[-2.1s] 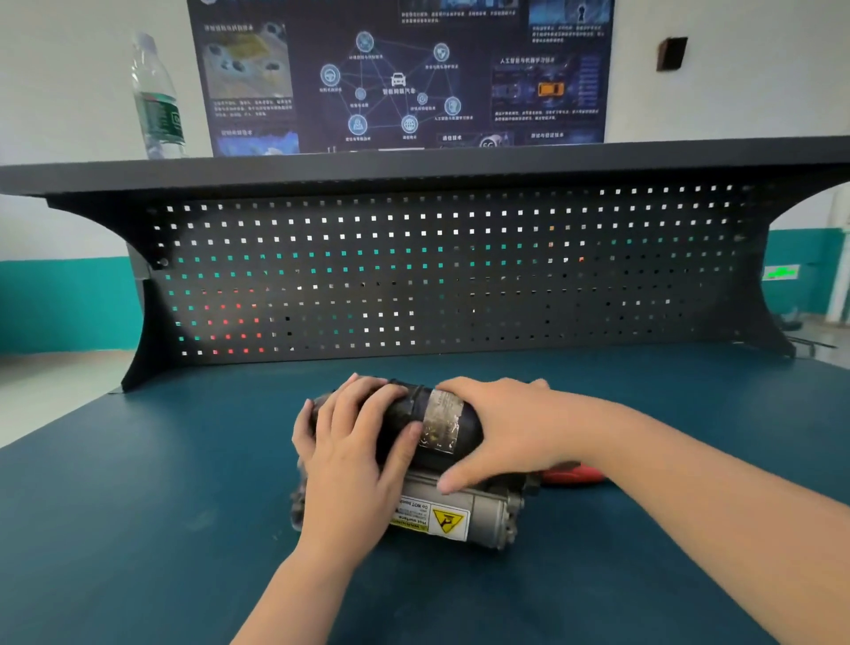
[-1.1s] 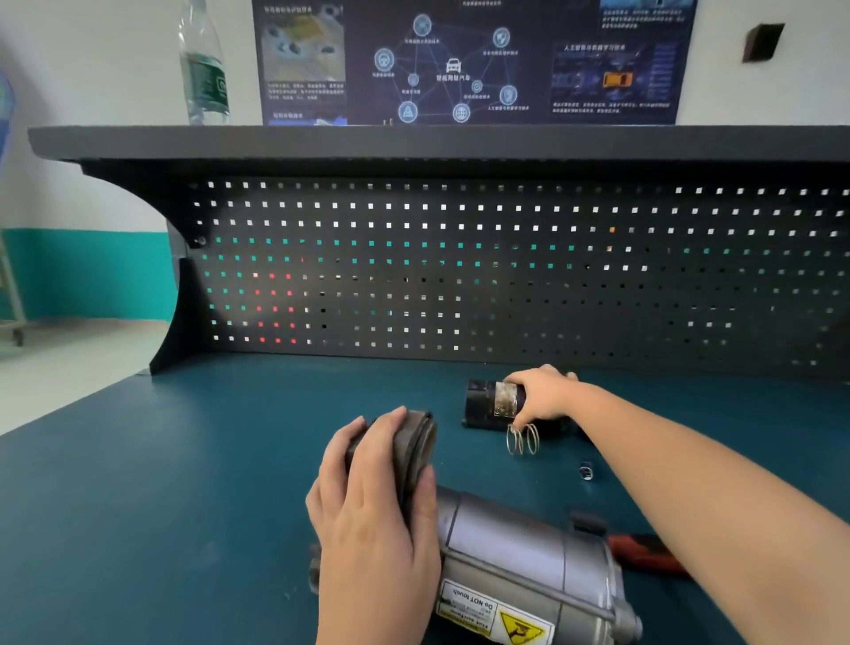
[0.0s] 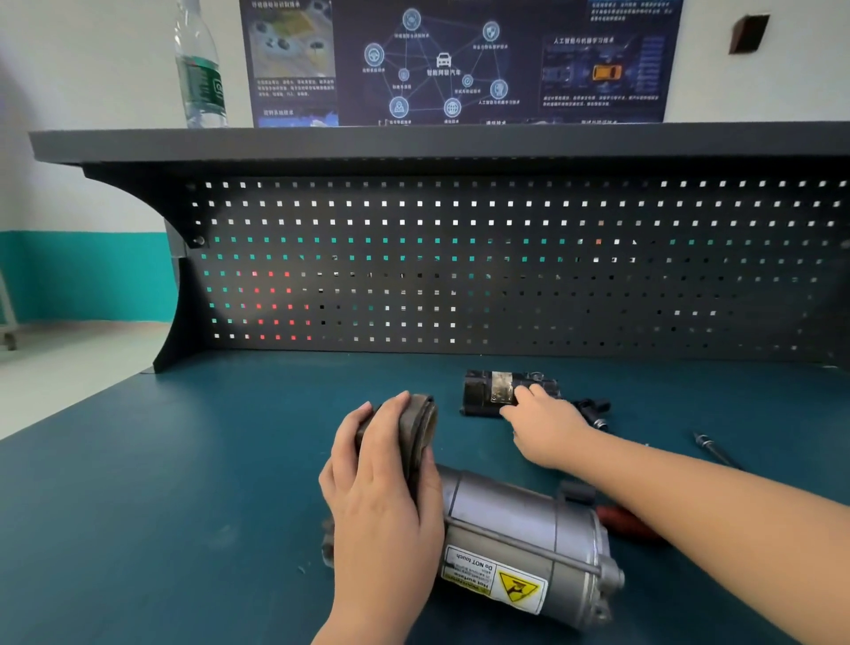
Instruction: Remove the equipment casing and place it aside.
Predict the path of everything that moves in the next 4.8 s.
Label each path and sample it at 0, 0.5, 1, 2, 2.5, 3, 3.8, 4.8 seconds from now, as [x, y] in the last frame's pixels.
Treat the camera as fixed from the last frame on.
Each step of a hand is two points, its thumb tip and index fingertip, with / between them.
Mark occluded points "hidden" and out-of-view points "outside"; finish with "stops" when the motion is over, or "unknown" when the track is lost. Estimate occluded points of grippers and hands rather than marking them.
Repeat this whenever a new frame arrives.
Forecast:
silver compressor motor body: [465, 532] [469, 526] [463, 524] [595, 587] [595, 587] [508, 563] [392, 469] [384, 470]
red-handled ratchet wrench: [627, 523] [627, 523] [710, 534] outside outside outside [811, 614] [808, 603]
chrome extension bar: [717, 453] [717, 453] [749, 481] [684, 333] [691, 414] [709, 404] [594, 475] [596, 478]
chrome bit socket: [703, 440] [703, 440] [716, 444] [563, 329] [583, 345] [600, 358] [494, 466] [501, 463]
left hand: [431, 456]/[412, 393] [422, 454]/[404, 397] [421, 456]/[403, 393] [602, 419]/[570, 346] [647, 428]/[615, 426] [631, 607]/[608, 467] [499, 485]/[498, 451] [507, 472]/[496, 463]
right hand: [519, 425]/[512, 413] [794, 481]/[848, 505] [694, 519]/[680, 525] [845, 405]/outside outside/[819, 431] outside [694, 464]/[719, 500] [692, 474]/[723, 509]

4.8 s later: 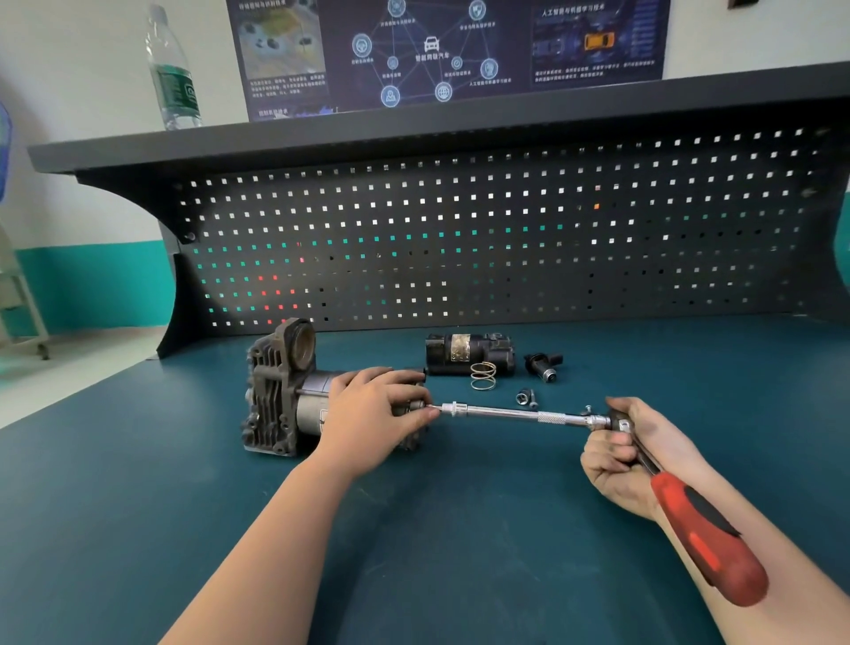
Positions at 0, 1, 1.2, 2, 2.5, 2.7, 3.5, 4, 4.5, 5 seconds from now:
red-handled ratchet wrench: [667, 487] [656, 503] [654, 500] [735, 480] [710, 476] [709, 479] [655, 472] [638, 462] stops
chrome extension bar: [531, 415] [529, 403] [529, 411] [572, 379] [528, 369] [527, 371] [533, 365] [566, 374] [661, 396] [608, 313]
chrome bit socket: [449, 408] [447, 404] [447, 406] [483, 366] hidden hidden hidden hidden hidden [516, 424]
left hand: [438, 407]/[432, 402] [422, 409]/[428, 384] [419, 408]/[428, 386] [475, 379]/[472, 346] [477, 380]/[472, 382] [476, 379]/[473, 381] [497, 411]/[513, 412] [526, 420]/[531, 399] [586, 455]/[563, 444] [524, 411]/[507, 434]
right hand: [599, 399]/[617, 423] [595, 383]/[592, 401] [592, 400]/[597, 421] [646, 369]/[651, 395] [609, 358]/[564, 339] [614, 350]/[562, 342] [565, 426]/[565, 419] [575, 352]/[553, 343] [681, 352]/[672, 380] [579, 285]/[575, 291]

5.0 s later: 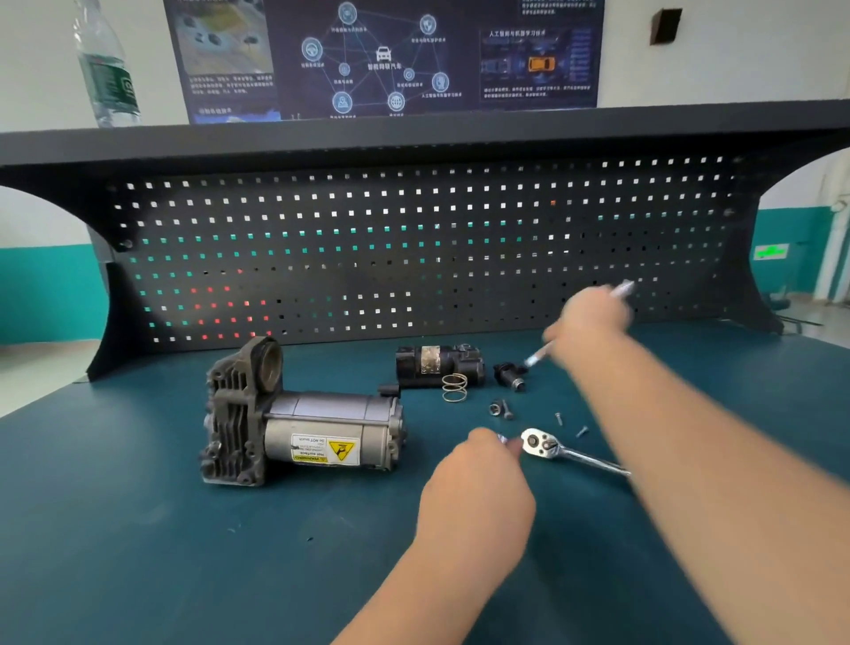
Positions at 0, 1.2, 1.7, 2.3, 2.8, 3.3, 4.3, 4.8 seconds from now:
silver compressor motor body: [300, 426] [300, 426] [300, 426] [300, 426] [300, 426] [300, 426] [346, 471] [337, 480]
red-handled ratchet wrench: [618, 468] [624, 467] [618, 477] [675, 504] [671, 522] [656, 490] [661, 500] [653, 500]
chrome extension bar: [579, 324] [544, 396] stops
chrome bit socket: [502, 439] [484, 446] [467, 422] [500, 403] [508, 422] [569, 368] hidden hidden
left hand: [510, 426]/[494, 449] [479, 438]/[474, 432] [473, 431]/[481, 422] [512, 418]/[523, 389] [523, 434]/[532, 426] [445, 422]/[392, 360] [446, 577]/[434, 451] [316, 384]/[301, 366]
right hand: [552, 298]/[547, 303] [532, 431]/[580, 444] [529, 368]/[533, 402] [528, 370]/[538, 418] [533, 394]/[543, 444] [570, 364]/[584, 399] [559, 476]/[554, 468] [349, 606]/[369, 442]

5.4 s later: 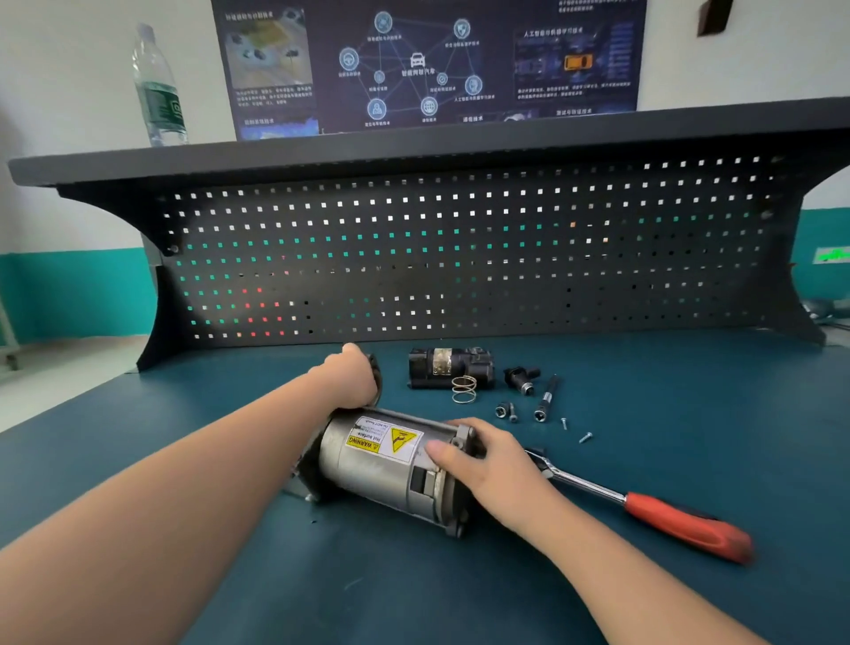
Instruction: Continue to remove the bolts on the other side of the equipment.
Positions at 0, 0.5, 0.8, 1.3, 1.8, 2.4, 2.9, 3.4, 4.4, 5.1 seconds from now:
silver compressor motor body: [376, 456] [369, 458] [337, 471] [316, 473] [316, 473] [316, 473] [316, 473] [322, 473] [360, 449] [385, 433]
red-handled ratchet wrench: [631, 503] [624, 495] [581, 405] [560, 403] [575, 379] [482, 342] [483, 339] [495, 349] [496, 460] [532, 446]
chrome bit socket: hidden hidden hidden hidden [492, 397] [459, 433] [460, 432] [467, 436] [415, 493] [454, 480]
left hand: [364, 378]/[345, 366] [363, 396]/[351, 395] [330, 409]/[320, 407] [451, 381]/[440, 430] [517, 404]/[536, 432] [485, 418]/[538, 450] [480, 422]/[532, 450] [375, 426]/[385, 422] [360, 513]/[374, 539] [430, 469]/[397, 409]
right hand: [420, 445]/[428, 438] [550, 492]/[575, 491] [556, 395]/[566, 410] [507, 436]/[499, 430] [546, 386]/[637, 323] [467, 317]/[480, 335] [469, 317]/[481, 334] [471, 325]/[476, 341] [497, 415]/[517, 450] [523, 404]/[547, 431]

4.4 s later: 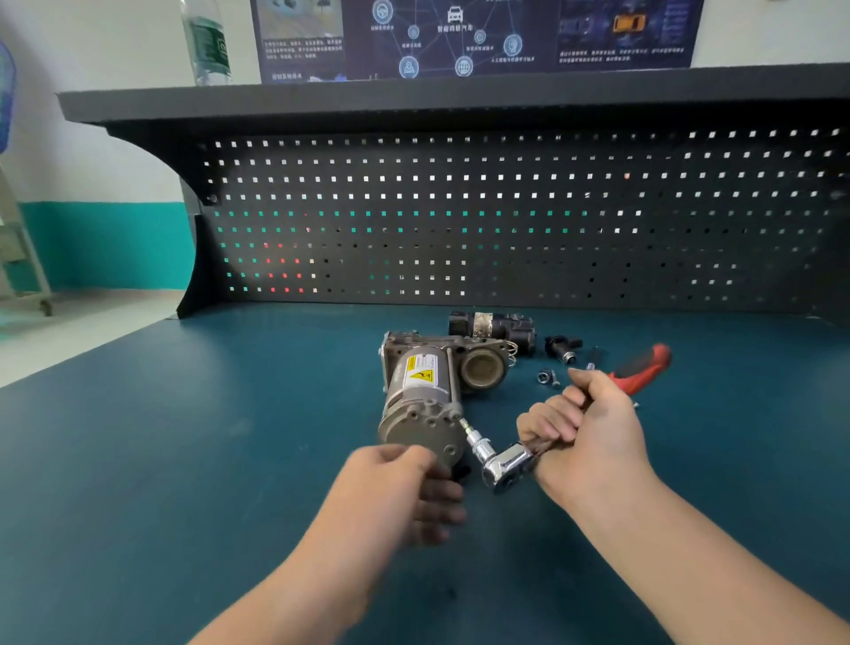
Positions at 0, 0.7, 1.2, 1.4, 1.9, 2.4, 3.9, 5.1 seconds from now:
silver compressor motor body: [428, 392] [444, 383] [453, 389] stops
red-handled ratchet wrench: [584, 406] [616, 390] [643, 397] [639, 399] [635, 418] [631, 337] [573, 346] [611, 333]
chrome bit socket: [475, 440] [513, 431] [531, 416] [527, 415] [528, 417] [528, 414] [538, 402] [543, 404]
left hand: [425, 453]/[442, 477] [489, 419]/[456, 360] [566, 420]/[581, 423] [553, 424]/[578, 431] [550, 424]/[573, 434] [550, 423]/[575, 428] [581, 416]/[595, 413] [583, 411]/[589, 412]
right hand: [561, 371]/[586, 405] [588, 363]/[618, 389] [616, 369]/[641, 396] [613, 370]/[638, 399] [623, 377]/[632, 409] [599, 308]/[600, 344] [546, 349]/[558, 358] [585, 327]/[599, 348]

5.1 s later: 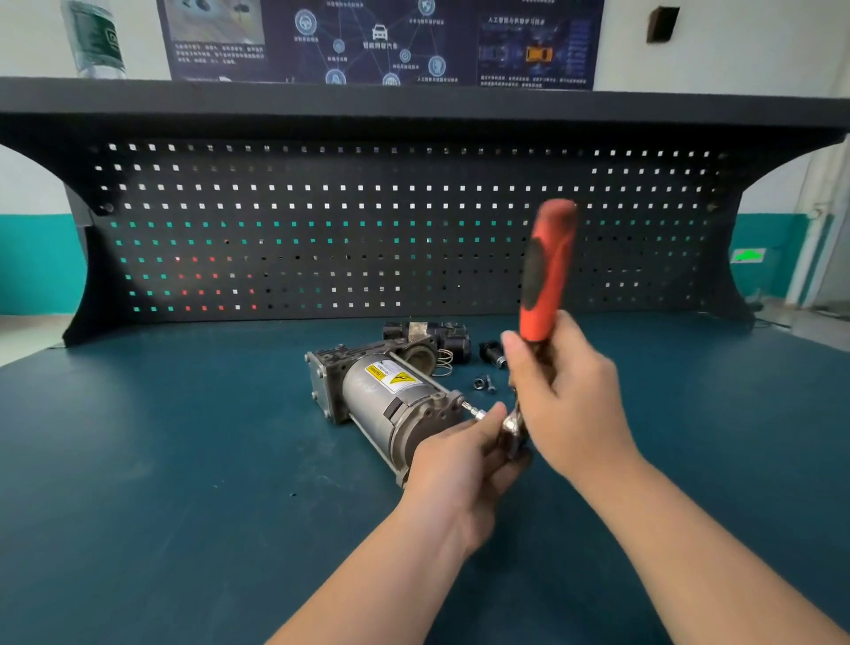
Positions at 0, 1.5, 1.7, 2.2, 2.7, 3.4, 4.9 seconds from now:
red-handled ratchet wrench: [535, 335] [528, 347] [558, 384] [580, 347] [579, 346] [574, 349] [533, 327]
left hand: [515, 415]/[521, 415] [512, 424]/[516, 416] [496, 410]/[499, 409] [508, 413]/[521, 421] [503, 412]/[513, 419] [501, 402]/[514, 409] [511, 404]/[522, 408]
right hand: [510, 331]/[524, 351] [496, 347]/[507, 365] [549, 363]/[549, 378] [564, 330]/[564, 357] [564, 328]/[562, 355] [560, 329]/[556, 354] [503, 336]/[514, 356]

